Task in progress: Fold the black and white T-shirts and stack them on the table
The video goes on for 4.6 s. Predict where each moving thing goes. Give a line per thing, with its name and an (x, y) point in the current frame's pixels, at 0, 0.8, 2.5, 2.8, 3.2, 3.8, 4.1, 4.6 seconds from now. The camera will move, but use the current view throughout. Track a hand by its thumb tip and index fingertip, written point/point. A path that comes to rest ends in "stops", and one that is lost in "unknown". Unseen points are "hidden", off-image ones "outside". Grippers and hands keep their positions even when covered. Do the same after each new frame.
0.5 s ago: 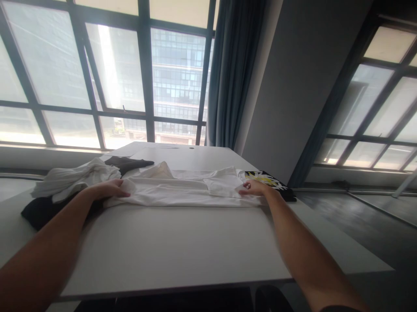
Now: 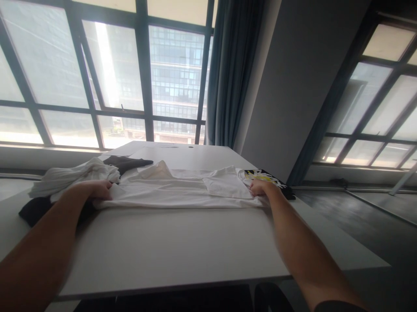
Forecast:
left hand: (112, 199)/(113, 195) (124, 195)/(123, 193) (127, 183)/(121, 181) (127, 181)/(121, 181) (127, 183)/(121, 183) (125, 183)/(120, 181) (150, 190)/(149, 182) (159, 198)/(160, 189)

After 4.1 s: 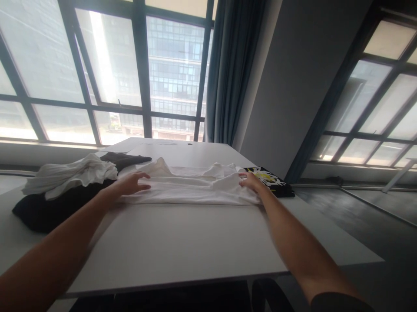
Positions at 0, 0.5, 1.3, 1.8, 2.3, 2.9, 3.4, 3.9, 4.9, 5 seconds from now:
left hand: (149, 187)/(148, 179) (159, 194)/(159, 186) (159, 195)/(159, 186) (160, 195)/(159, 187) (159, 195)/(159, 186) (158, 195)/(159, 186) (159, 192)/(159, 186) (157, 172)/(149, 168) (124, 176)/(124, 176) (130, 171)/(128, 173)
right hand: (242, 184)/(239, 175) (249, 181)/(245, 176) (227, 182)/(225, 180) (238, 179)/(238, 175) (219, 171)/(224, 168) (216, 148)/(215, 146) (234, 163)/(232, 164) (228, 173)/(231, 179) (242, 185)/(243, 184) (240, 179)/(245, 179)

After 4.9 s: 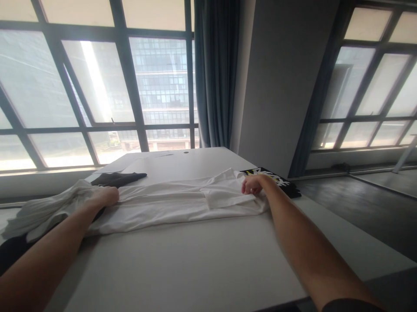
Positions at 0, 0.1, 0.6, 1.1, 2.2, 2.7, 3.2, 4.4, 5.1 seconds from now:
white T-shirt: (181, 202) (181, 203) (183, 204) (183, 207) (182, 201) (170, 194) (168, 194) (201, 195) (200, 197)
left hand: (116, 200)/(117, 200) (122, 194)/(121, 196) (142, 189)/(137, 186) (140, 186)/(138, 188) (130, 175)/(127, 177) (127, 185)/(125, 188) (140, 197)/(130, 198) (179, 218)/(165, 228) (164, 223)/(172, 218)
right hand: (243, 192)/(243, 190) (240, 185)/(245, 185) (229, 175)/(237, 172) (228, 170)/(232, 173) (236, 159)/(234, 156) (207, 175)/(212, 172) (204, 178)/(211, 176) (225, 193)/(224, 188) (235, 211)/(225, 205)

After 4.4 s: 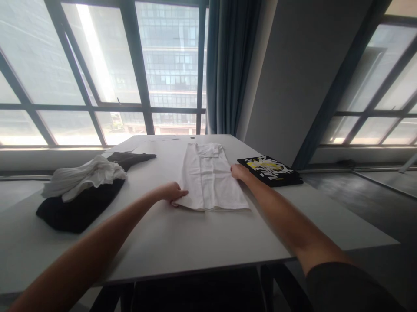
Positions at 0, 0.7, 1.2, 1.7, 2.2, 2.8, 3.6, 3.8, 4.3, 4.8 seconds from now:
left hand: (190, 193)/(177, 200) (176, 196)/(183, 193) (175, 194)/(178, 196) (181, 176)/(177, 176) (178, 177)/(176, 165) (183, 174)/(182, 167) (183, 189)/(180, 183) (181, 191)/(180, 184) (180, 184)/(179, 183) (179, 192)/(177, 192)
right hand: (231, 176)/(230, 172) (240, 191)/(231, 186) (244, 190)/(242, 189) (231, 182)/(235, 185) (230, 165)/(230, 163) (227, 178)/(224, 172) (235, 189)/(228, 180) (238, 188)/(230, 181) (237, 180)/(234, 175) (234, 187)/(237, 184)

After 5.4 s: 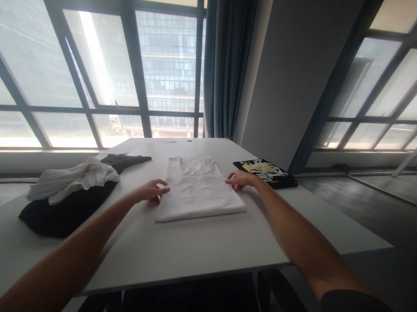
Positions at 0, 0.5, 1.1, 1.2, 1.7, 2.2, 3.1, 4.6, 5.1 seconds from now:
white T-shirt: (197, 188) (195, 195) (199, 216) (197, 218) (197, 213) (196, 212) (196, 215) (198, 216) (197, 209)
left hand: (171, 194)/(169, 192) (165, 203)/(164, 202) (171, 174)/(167, 173) (172, 171)/(170, 166) (168, 172)/(167, 170) (181, 167)/(177, 168) (174, 172)/(174, 171) (175, 171)/(174, 171) (176, 161)/(175, 165)
right hand: (222, 184)/(227, 182) (223, 192)/(222, 186) (208, 174)/(212, 174) (204, 171)/(208, 172) (203, 168)/(205, 167) (199, 177)/(196, 175) (214, 167)/(214, 161) (214, 167)/(213, 167) (213, 163)/(211, 163)

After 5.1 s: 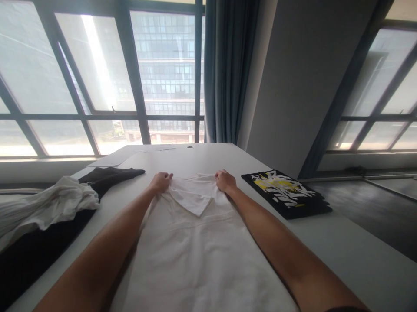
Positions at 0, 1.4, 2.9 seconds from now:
white T-shirt: (199, 239) (196, 243) (191, 222)
left hand: (172, 176)/(171, 181) (162, 180)/(162, 179) (162, 174)/(163, 174)
right hand: (217, 178)/(215, 177) (204, 184)/(202, 182) (207, 172)/(205, 172)

